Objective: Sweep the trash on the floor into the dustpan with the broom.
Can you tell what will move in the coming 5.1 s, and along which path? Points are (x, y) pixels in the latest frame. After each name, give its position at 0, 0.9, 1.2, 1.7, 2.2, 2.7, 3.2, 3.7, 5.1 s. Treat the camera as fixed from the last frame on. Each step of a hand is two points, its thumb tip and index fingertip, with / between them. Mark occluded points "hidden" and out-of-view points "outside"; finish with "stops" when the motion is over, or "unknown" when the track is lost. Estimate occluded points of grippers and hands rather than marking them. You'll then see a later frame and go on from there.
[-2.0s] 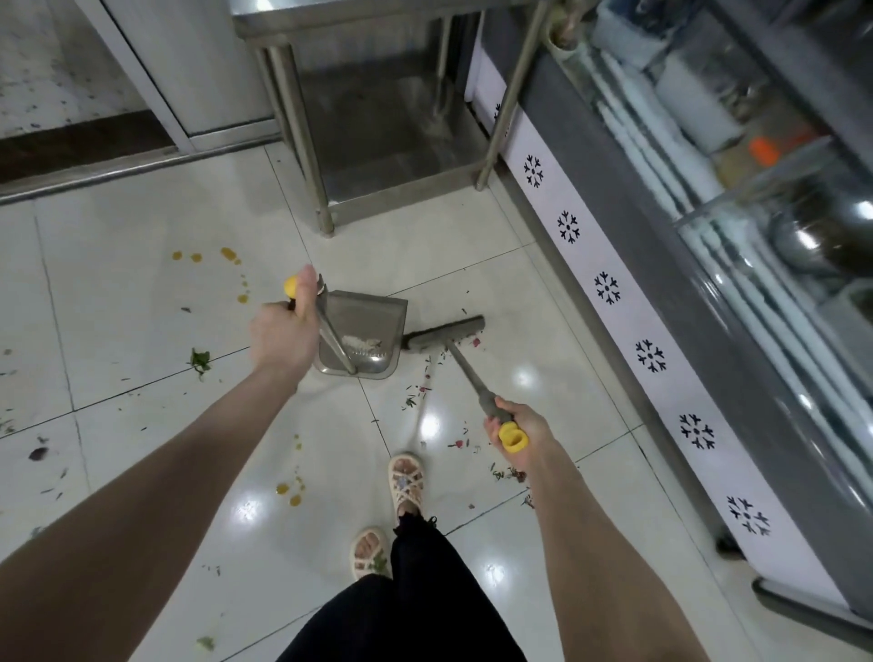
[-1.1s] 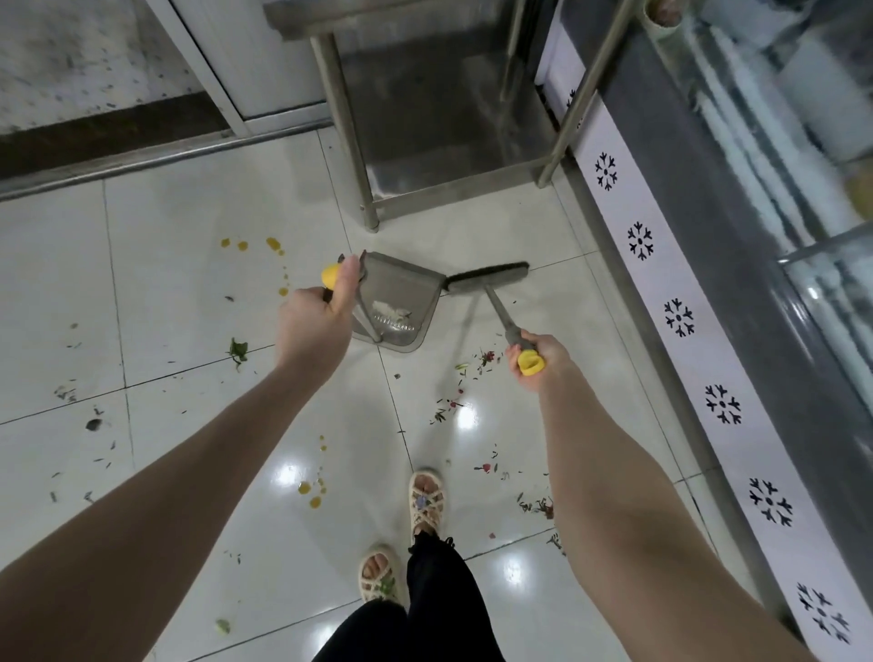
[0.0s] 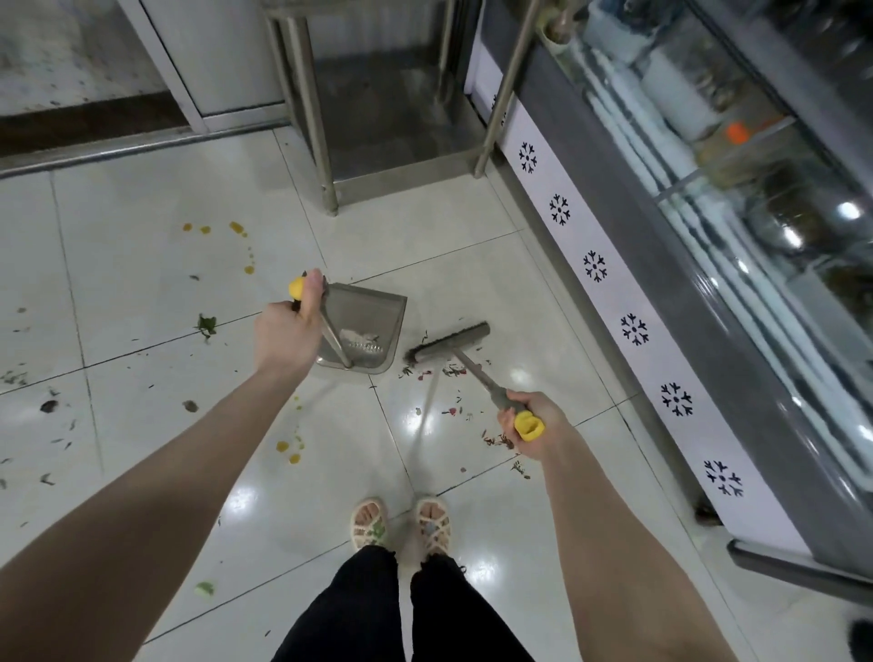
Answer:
gray dustpan with yellow-tipped handle: (356, 328) (344, 336) (400, 369) (437, 457) (411, 520) (456, 520) (506, 440) (527, 366) (539, 485)
gray broom with yellow-tipped handle: (468, 364) (413, 349) (465, 373) (530, 428) (468, 469) (532, 484) (565, 388) (572, 302) (590, 395)
pile of red and green scraps: (457, 389) (456, 367) (456, 367) (517, 441) (513, 447) (539, 466) (477, 395) stops
left hand: (315, 265)/(306, 330) (305, 294)/(302, 353) (347, 328)/(345, 384) (384, 418)/(380, 460) (368, 484)/(361, 543) (405, 463)/(404, 531) (470, 398)/(458, 463) (504, 345)/(488, 396) (506, 461)/(494, 501)
right hand: (501, 394)/(500, 402) (448, 369)/(448, 372) (515, 391)/(513, 399) (571, 445)/(573, 452) (514, 490)/(510, 490) (593, 511)/(591, 513) (609, 420)/(616, 422) (600, 339)/(606, 339) (630, 422)/(635, 422)

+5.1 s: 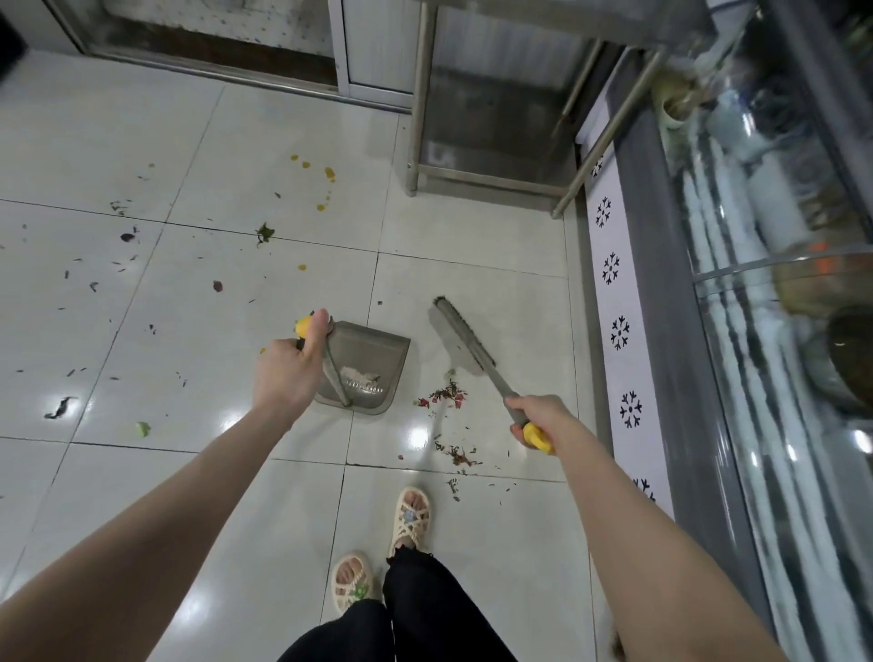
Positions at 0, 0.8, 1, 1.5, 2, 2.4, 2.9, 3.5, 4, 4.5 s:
gray dustpan with yellow-tipped handle: (359, 366) (348, 183) (337, 146) (336, 143) (351, 141) (348, 133) (357, 231) (374, 346) (365, 334) (386, 360)
gray broom with yellow-tipped handle: (483, 362) (438, 206) (424, 179) (431, 202) (448, 169) (433, 177) (440, 256) (465, 293) (446, 289) (468, 317)
left hand: (327, 309)/(318, 363) (319, 134)/(310, 196) (310, 103)/(299, 163) (315, 97)/(297, 144) (322, 86)/(314, 144) (320, 87)/(309, 148) (323, 179)/(318, 237) (326, 294)/(325, 349) (321, 297)/(322, 346) (338, 314)/(333, 372)
right hand: (507, 404)/(514, 409) (451, 238)/(458, 244) (440, 210)/(442, 210) (463, 228)/(471, 230) (464, 198)/(471, 198) (444, 211)/(448, 209) (465, 294)/(470, 294) (502, 333)/(508, 329) (470, 331)/(474, 329) (511, 366)/(520, 364)

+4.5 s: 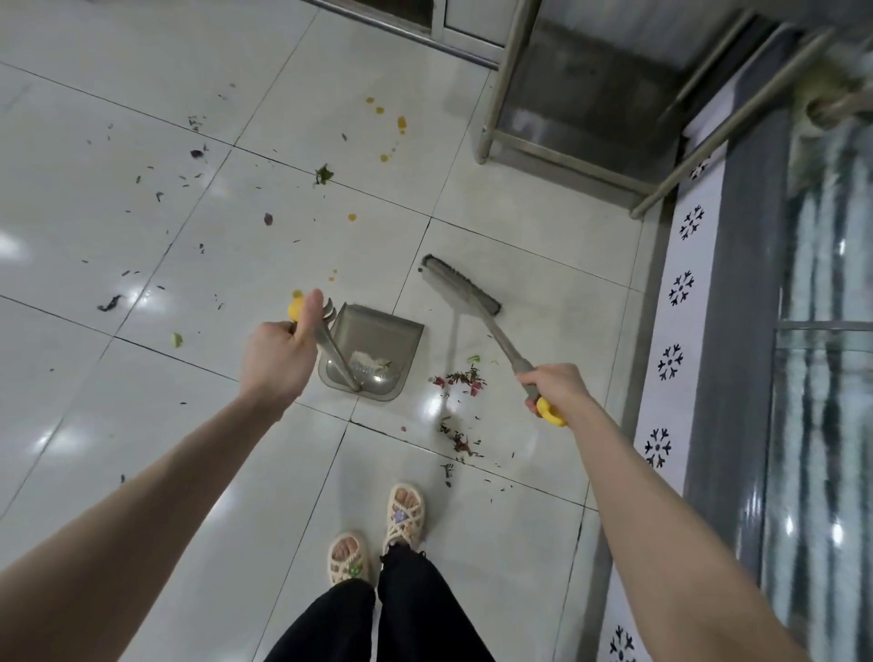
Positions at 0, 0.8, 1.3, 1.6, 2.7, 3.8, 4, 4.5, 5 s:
gray dustpan with yellow-tipped handle: (368, 351) (366, 388) (352, 395) (338, 422) (298, 575) outside outside outside outside
gray broom with yellow-tipped handle: (486, 318) (488, 359) (472, 358) (479, 383) (488, 498) outside outside outside (349, 659)
pile of red and green scraps: (461, 388) (461, 388) (461, 388) (461, 388) (461, 388) (461, 388) (461, 388) (461, 388) (331, 588)
left hand: (321, 289)/(311, 348) (310, 323)/(303, 390) (296, 343)/(289, 400) (272, 358)/(270, 413) (236, 513)/(228, 553) outside outside outside outside
right hand: (520, 384)/(529, 385) (530, 404)/(544, 408) (501, 412)/(506, 407) (529, 423)/(541, 431) (518, 564)/(527, 576) outside outside outside outside

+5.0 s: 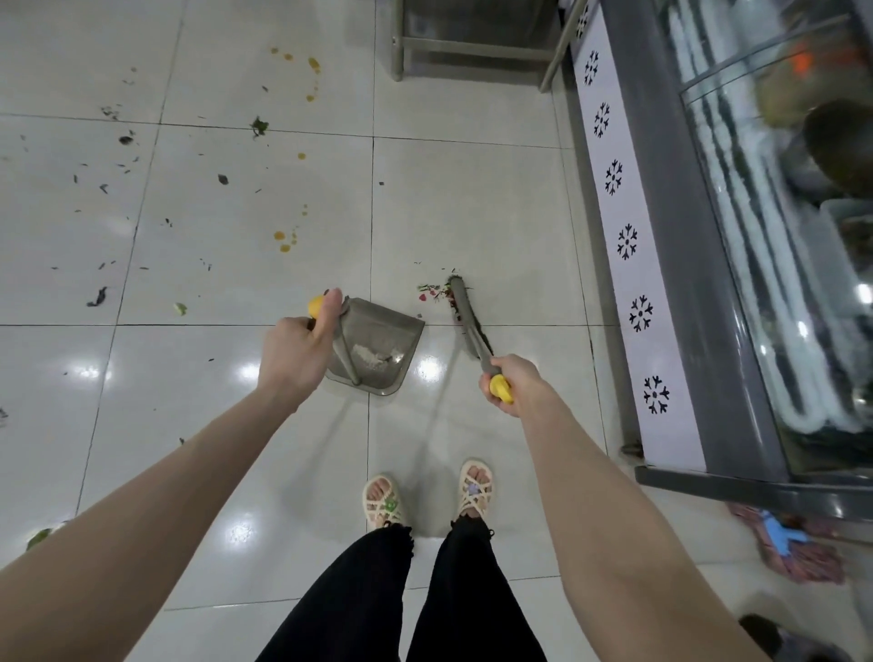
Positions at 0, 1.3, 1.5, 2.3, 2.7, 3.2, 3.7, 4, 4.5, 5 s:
gray dustpan with yellow-tipped handle: (371, 345) (360, 288) (361, 288) (315, 373) (247, 491) (262, 494) (244, 516) (241, 504) (296, 428) (312, 479)
gray broom with yellow-tipped handle: (475, 334) (481, 274) (474, 253) (433, 341) (402, 432) (442, 427) (408, 456) (417, 398) (428, 335) (424, 387)
pile of red and green scraps: (442, 293) (443, 284) (441, 283) (403, 327) (380, 434) (381, 435) (392, 413) (405, 390) stops
left hand: (337, 289)/(325, 344) (306, 230)/(306, 298) (293, 233)/(298, 295) (243, 322)/(248, 381) (182, 418)/(191, 474) (180, 443)/(189, 500) (176, 449)/(188, 499) (155, 448)/(177, 497) (208, 401)/(230, 455) (222, 460)/(247, 503)
right hand: (489, 365)/(486, 364) (525, 292)/(528, 295) (509, 282)/(514, 281) (468, 383)/(474, 385) (455, 462)/(460, 463) (469, 470)/(467, 467) (464, 487)/(464, 493) (454, 435)/(456, 434) (460, 362)/(462, 358) (468, 419)/(468, 419)

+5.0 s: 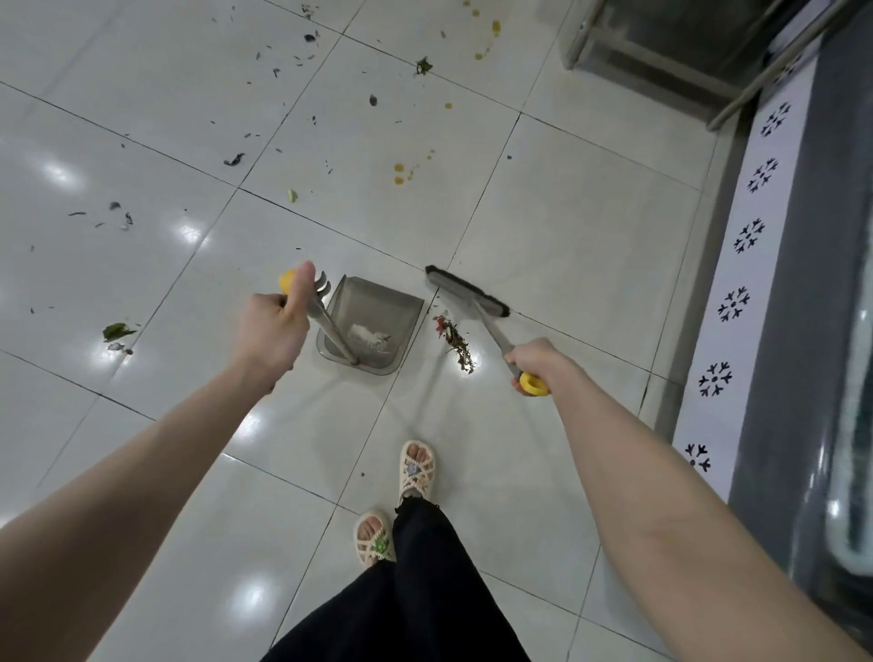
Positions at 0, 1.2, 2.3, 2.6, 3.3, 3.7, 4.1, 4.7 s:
gray dustpan with yellow-tipped handle: (368, 324) (295, 460) (365, 274) (313, 328) (259, 373) (253, 373) (244, 389) (164, 409)
gray broom with yellow-tipped handle: (484, 317) (463, 413) (489, 286) (452, 350) (446, 403) (410, 398) (404, 393) (367, 366)
pile of red and green scraps: (454, 343) (443, 368) (446, 354) stops
left hand: (312, 261)/(309, 318) (248, 377)/(251, 443) (317, 212)/(312, 274) (272, 249)/(262, 305) (225, 284)/(213, 338) (214, 291)/(208, 344) (202, 296)/(196, 354) (52, 305)/(82, 390)
right hand: (512, 363)/(512, 363) (515, 458)/(523, 461) (520, 335)/(523, 337) (481, 412)/(486, 414) (467, 464)/(466, 463) (407, 444)/(411, 432) (427, 437)/(424, 436) (399, 394)/(397, 397)

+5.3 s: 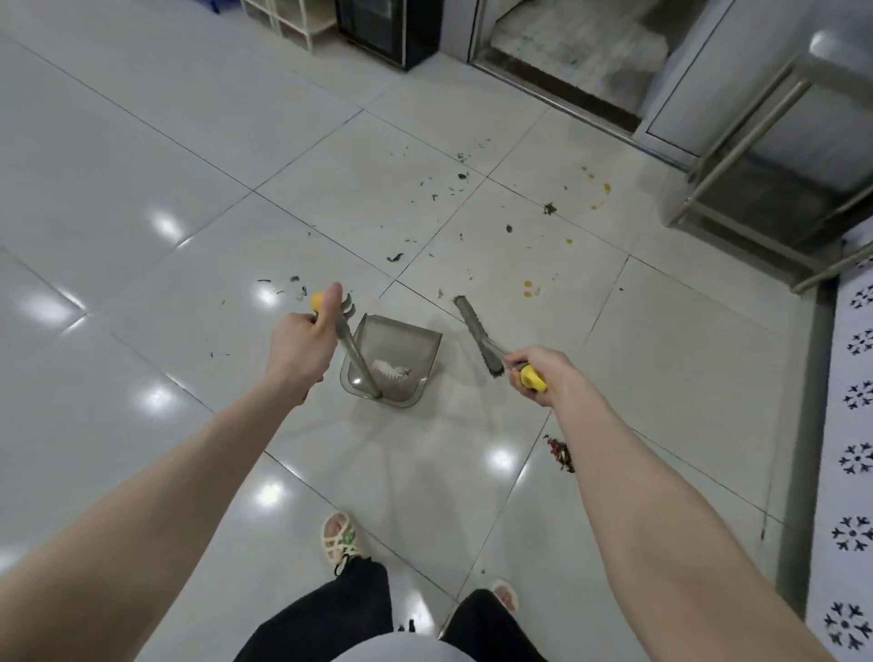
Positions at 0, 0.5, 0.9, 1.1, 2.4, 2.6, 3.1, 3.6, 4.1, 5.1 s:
gray dustpan with yellow-tipped handle: (387, 359) (174, 269) (93, 213) (55, 177) outside outside outside outside outside outside
gray broom with yellow-tipped handle: (490, 345) (305, 272) (223, 228) (193, 204) outside outside (56, 298) (49, 296) outside (42, 176)
large green leaf scrap: (273, 385) (273, 385) (273, 385) (273, 385) hidden hidden hidden (82, 325) (70, 289) (46, 222)
left hand: (337, 279)/(335, 344) (114, 198)/(134, 264) (29, 140)/(47, 207) outside/(2, 160) outside outside outside outside outside outside
right hand: (504, 364)/(511, 362) (324, 281)/(325, 277) (244, 227)/(244, 223) (210, 198)/(213, 196) outside outside (94, 308)/(84, 312) (71, 307)/(72, 307) outside (71, 185)/(67, 188)

